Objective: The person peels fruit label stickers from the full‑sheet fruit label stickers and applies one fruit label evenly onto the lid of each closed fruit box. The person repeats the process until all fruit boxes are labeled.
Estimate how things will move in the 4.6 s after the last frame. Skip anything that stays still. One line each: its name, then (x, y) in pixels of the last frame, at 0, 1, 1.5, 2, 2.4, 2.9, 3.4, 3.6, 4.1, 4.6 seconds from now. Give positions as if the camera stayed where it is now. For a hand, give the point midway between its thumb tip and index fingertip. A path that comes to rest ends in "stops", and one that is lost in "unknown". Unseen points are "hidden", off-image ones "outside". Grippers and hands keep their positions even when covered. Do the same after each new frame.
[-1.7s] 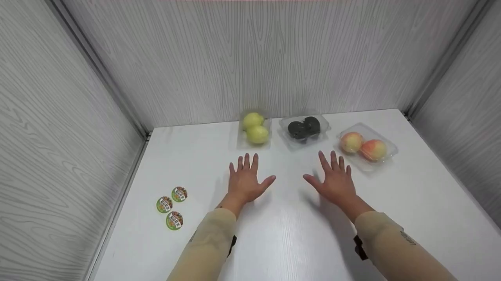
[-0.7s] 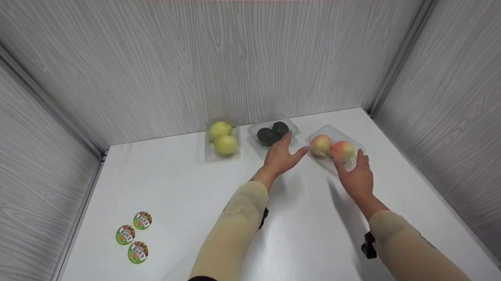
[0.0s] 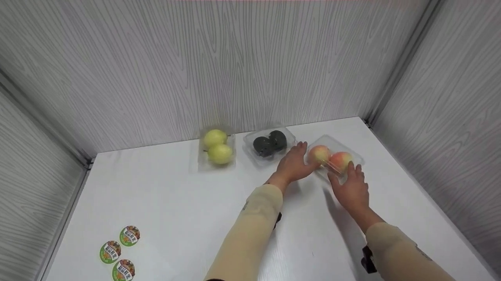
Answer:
clear plastic box of two peaches: (333, 158) (331, 162) (323, 169) (307, 179) (292, 186) (274, 191) (258, 194) (254, 194) stops
left hand: (309, 148) (309, 161) (302, 172) (286, 185) (273, 195) (256, 204) (241, 209) (239, 210) (235, 208) (230, 194)
right hand: (338, 164) (336, 169) (331, 175) (315, 183) (302, 188) (286, 192) (270, 195) (267, 195) (266, 193) (267, 189)

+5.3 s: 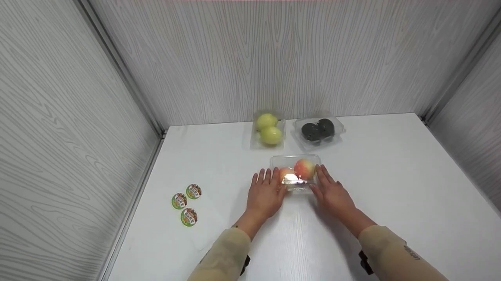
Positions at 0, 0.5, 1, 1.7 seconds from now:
left hand: (278, 174) (277, 175) (277, 174) (242, 159)
right hand: (310, 172) (310, 174) (310, 173) (298, 166)

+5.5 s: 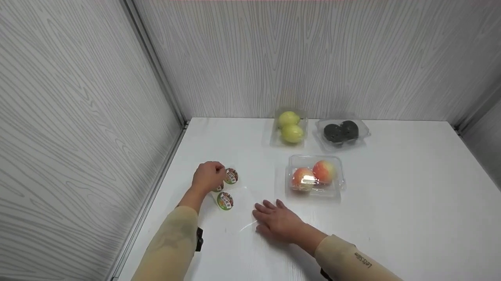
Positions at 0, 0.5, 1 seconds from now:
white backing sheet with fruit labels: (235, 199) (238, 198) (243, 177)
round fruit label sticker: (230, 176) (232, 173) (236, 153)
left hand: (222, 166) (221, 161) (226, 143)
right hand: (252, 216) (258, 213) (270, 182)

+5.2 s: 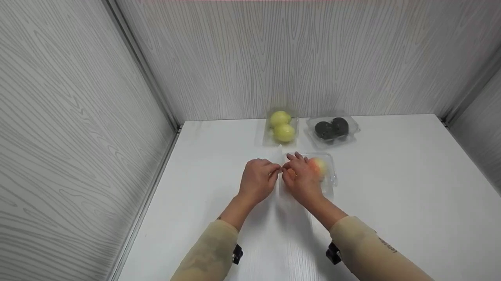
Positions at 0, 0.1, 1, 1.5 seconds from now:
white backing sheet with fruit labels: (279, 173) (279, 173) (273, 174) (268, 176)
left hand: (276, 165) (275, 165) (262, 165) (253, 164)

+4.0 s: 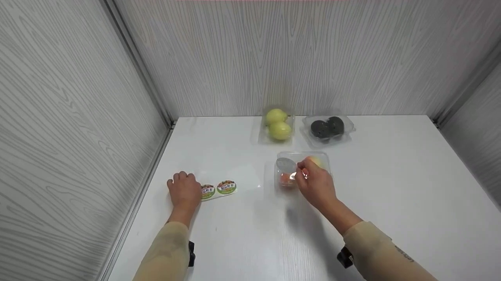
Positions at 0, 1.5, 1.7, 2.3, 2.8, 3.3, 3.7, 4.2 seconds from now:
round fruit label sticker: (287, 165) (290, 158) (290, 158) (290, 160) (292, 160) (287, 157) (291, 154) (295, 153)
left hand: (190, 179) (275, 161) (282, 163) (284, 163) (283, 164) (279, 158) (282, 153) (285, 152)

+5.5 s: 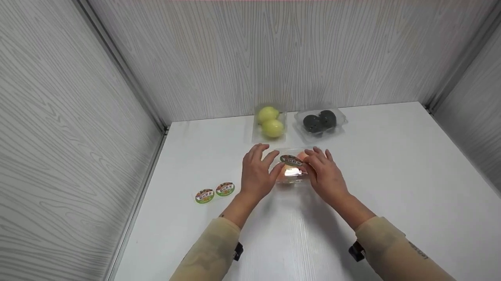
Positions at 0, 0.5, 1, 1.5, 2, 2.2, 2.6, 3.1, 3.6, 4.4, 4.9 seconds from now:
right hand: (300, 161) (303, 162) (303, 158) (305, 156) stops

